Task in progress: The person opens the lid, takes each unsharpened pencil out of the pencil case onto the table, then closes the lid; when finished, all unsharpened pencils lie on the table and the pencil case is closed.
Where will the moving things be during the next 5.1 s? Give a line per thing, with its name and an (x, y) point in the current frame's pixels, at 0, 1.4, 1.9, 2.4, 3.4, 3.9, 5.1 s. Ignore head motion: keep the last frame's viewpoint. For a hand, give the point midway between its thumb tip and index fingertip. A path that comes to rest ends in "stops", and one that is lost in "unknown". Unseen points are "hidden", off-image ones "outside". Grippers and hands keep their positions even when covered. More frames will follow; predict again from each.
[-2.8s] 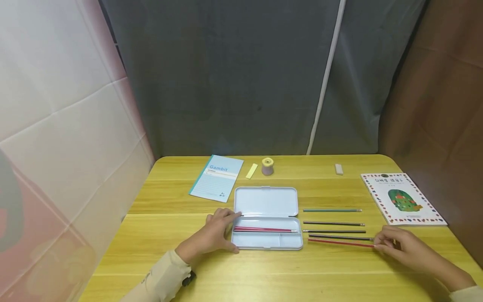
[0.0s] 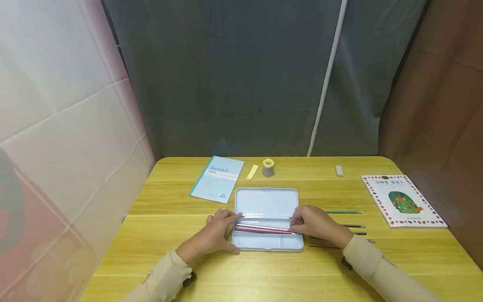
red pencil: (266, 227) (273, 224) (296, 227) (321, 238) (342, 259) stops
right hand: (280, 228) (289, 225) (310, 230) (336, 241) (357, 259) (344, 245) (278, 233)

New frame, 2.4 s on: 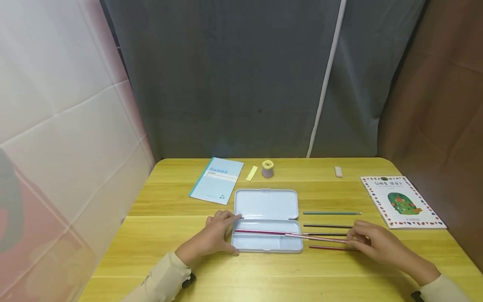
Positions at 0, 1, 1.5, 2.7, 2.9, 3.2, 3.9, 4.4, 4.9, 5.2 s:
red pencil: (320, 239) (341, 260) stops
red pencil: (266, 232) (266, 232) (266, 232) (266, 232) (266, 233) (267, 232) (266, 233) (270, 230) (285, 231) (304, 240)
right hand: (336, 242) (357, 260) (343, 246) (278, 235) (277, 236) (279, 235) (279, 234) (282, 230) (298, 232) (316, 241)

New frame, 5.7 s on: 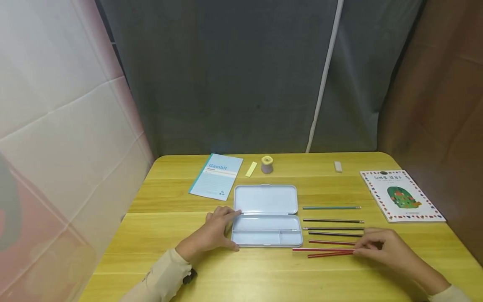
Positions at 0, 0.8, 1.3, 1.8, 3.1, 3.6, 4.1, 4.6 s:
red pencil: (328, 250) (340, 259) stops
dark pencil: (266, 230) (266, 230) (266, 230) (266, 230) (266, 230) (266, 229) (267, 229) (286, 212)
right hand: (343, 250) (351, 256) (350, 257) (323, 233) (280, 231) (282, 230) (282, 228) (302, 212)

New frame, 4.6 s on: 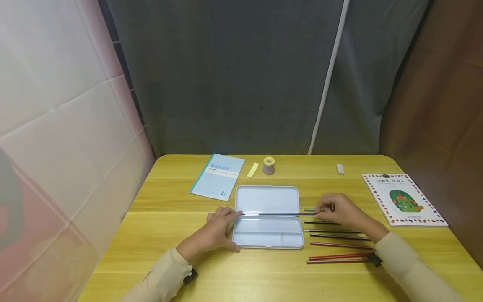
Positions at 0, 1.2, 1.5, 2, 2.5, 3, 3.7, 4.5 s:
dark pencil: (288, 214) (335, 199) (331, 200) stops
light blue pencil case: (268, 218) (268, 218) (268, 218) (268, 218) (268, 218) (268, 218) (268, 217) (268, 230)
left hand: (231, 230) (231, 229) (231, 230) (231, 229) (231, 229) (231, 229) (227, 221) (228, 223)
right hand: (304, 215) (347, 200) (343, 199) (335, 201) (333, 203) (307, 184) (278, 183) (279, 233)

